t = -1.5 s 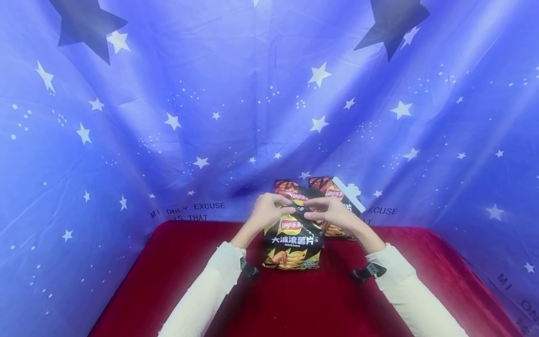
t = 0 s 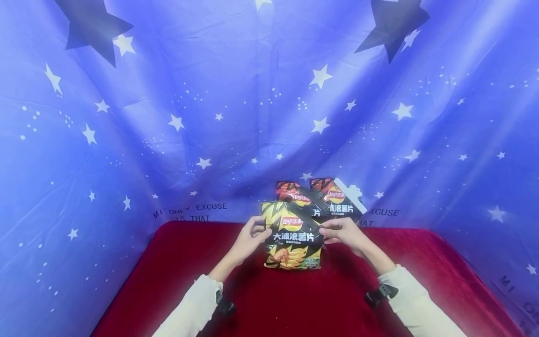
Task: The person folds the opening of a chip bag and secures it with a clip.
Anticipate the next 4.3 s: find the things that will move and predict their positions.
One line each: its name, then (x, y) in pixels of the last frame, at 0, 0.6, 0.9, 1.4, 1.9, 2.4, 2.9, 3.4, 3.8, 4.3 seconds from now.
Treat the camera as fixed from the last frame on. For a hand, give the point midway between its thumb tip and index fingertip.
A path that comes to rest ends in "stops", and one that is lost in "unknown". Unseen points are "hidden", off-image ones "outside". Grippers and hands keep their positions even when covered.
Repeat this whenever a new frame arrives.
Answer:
yellow and black chip bag: (292, 236) (293, 237) (292, 236) (292, 235) (292, 235) (291, 233) (292, 229) (286, 220) (277, 212) (264, 208)
left hand: (275, 226) (275, 227) (275, 227) (275, 226) (275, 225) (274, 223) (274, 219) (269, 209) (259, 202) (246, 198)
right hand: (327, 231) (326, 235) (330, 235) (329, 233) (329, 232) (330, 230) (329, 226) (324, 217) (314, 210) (299, 205)

